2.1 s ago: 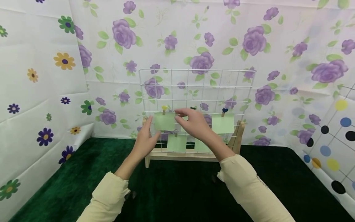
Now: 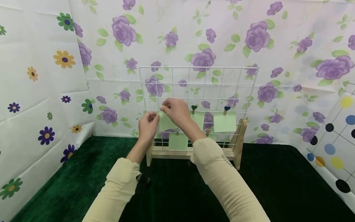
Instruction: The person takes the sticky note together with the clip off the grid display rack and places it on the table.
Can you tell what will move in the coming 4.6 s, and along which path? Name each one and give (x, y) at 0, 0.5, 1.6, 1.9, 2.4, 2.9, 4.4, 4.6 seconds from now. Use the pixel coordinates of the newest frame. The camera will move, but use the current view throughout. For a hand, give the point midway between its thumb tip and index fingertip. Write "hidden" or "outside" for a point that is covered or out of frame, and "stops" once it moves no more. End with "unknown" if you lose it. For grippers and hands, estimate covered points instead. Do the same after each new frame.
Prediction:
light green sticky note: (166, 122) (166, 122) (168, 122) (166, 123) (162, 135) (150, 152) (127, 171) (126, 172)
yellow heart clothespin: (162, 108) (162, 108) (166, 102) (172, 104) (179, 118) (192, 138) (248, 167) (252, 170)
left hand: (157, 114) (157, 114) (156, 114) (153, 115) (150, 125) (141, 140) (118, 159) (117, 161)
right hand: (160, 107) (160, 107) (162, 101) (167, 103) (174, 116) (187, 136) (241, 163) (245, 165)

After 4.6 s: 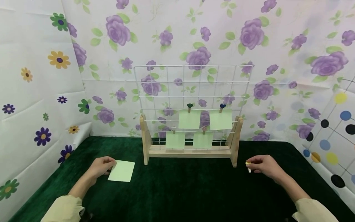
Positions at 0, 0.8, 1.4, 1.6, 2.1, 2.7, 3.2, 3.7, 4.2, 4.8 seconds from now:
left hand: (115, 160) (114, 163) (113, 162) (114, 157) (136, 140) (171, 121) (176, 116) (178, 114) stops
right hand: (242, 162) (245, 166) (245, 164) (246, 158) (234, 142) (204, 124) (193, 107) (186, 103) (184, 105) (184, 106)

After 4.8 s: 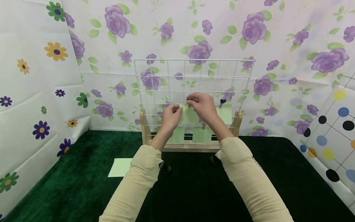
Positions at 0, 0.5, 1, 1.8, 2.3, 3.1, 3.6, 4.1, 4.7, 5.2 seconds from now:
light green sticky note: (190, 116) (189, 116) (190, 116) (190, 119) (186, 127) (172, 155) (157, 161) (150, 164) (146, 166) (145, 166)
green heart clothespin: (189, 102) (188, 101) (189, 101) (188, 100) (194, 116) (219, 137) (236, 150) (247, 155) (254, 160) (256, 164)
left hand: (180, 108) (180, 108) (180, 108) (179, 111) (175, 118) (164, 142) (149, 150) (142, 154) (137, 156) (135, 157)
right hand: (184, 100) (184, 100) (185, 99) (183, 100) (190, 115) (214, 135) (229, 145) (241, 150) (247, 155) (249, 159)

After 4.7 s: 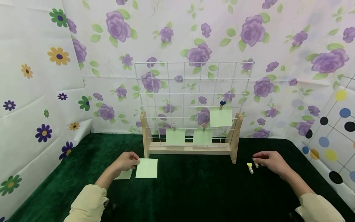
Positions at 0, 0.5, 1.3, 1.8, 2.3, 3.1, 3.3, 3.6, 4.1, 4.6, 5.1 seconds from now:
left hand: (138, 159) (136, 159) (136, 159) (137, 156) (141, 151) (161, 141) (169, 136) (183, 132) (194, 123) (202, 119) (208, 116)
right hand: (248, 157) (251, 161) (251, 161) (255, 157) (255, 154) (248, 135) (244, 131) (241, 126) (235, 112) (228, 105) (222, 103)

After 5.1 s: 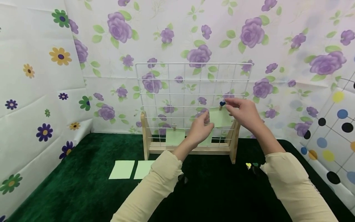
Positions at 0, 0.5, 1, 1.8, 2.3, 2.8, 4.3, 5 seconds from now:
light green sticky note: (220, 117) (221, 118) (222, 117) (221, 118) (220, 118) (220, 118) (209, 127) (189, 144)
blue heart clothespin: (222, 105) (221, 105) (221, 104) (220, 104) (220, 104) (220, 104) (224, 103) (232, 123)
left hand: (208, 116) (207, 115) (213, 114) (211, 111) (210, 111) (209, 112) (198, 119) (177, 136)
right hand: (222, 103) (219, 102) (218, 102) (215, 102) (215, 102) (215, 102) (219, 103) (227, 122)

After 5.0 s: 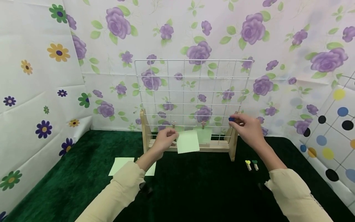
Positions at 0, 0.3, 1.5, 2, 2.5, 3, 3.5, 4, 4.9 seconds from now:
light green sticky note: (188, 141) (182, 150) (167, 161) (168, 166) (168, 166) stops
blue heart clothespin: (231, 121) (232, 131) (253, 154) (262, 160) (262, 163) (262, 164) (262, 164) (262, 164) hidden
left hand: (177, 133) (172, 140) (157, 151) (158, 154) (159, 155) (158, 157) (158, 158) (159, 154) (158, 133)
right hand: (227, 119) (228, 130) (248, 149) (256, 156) (257, 158) (256, 159) (256, 159) (258, 155) (228, 140)

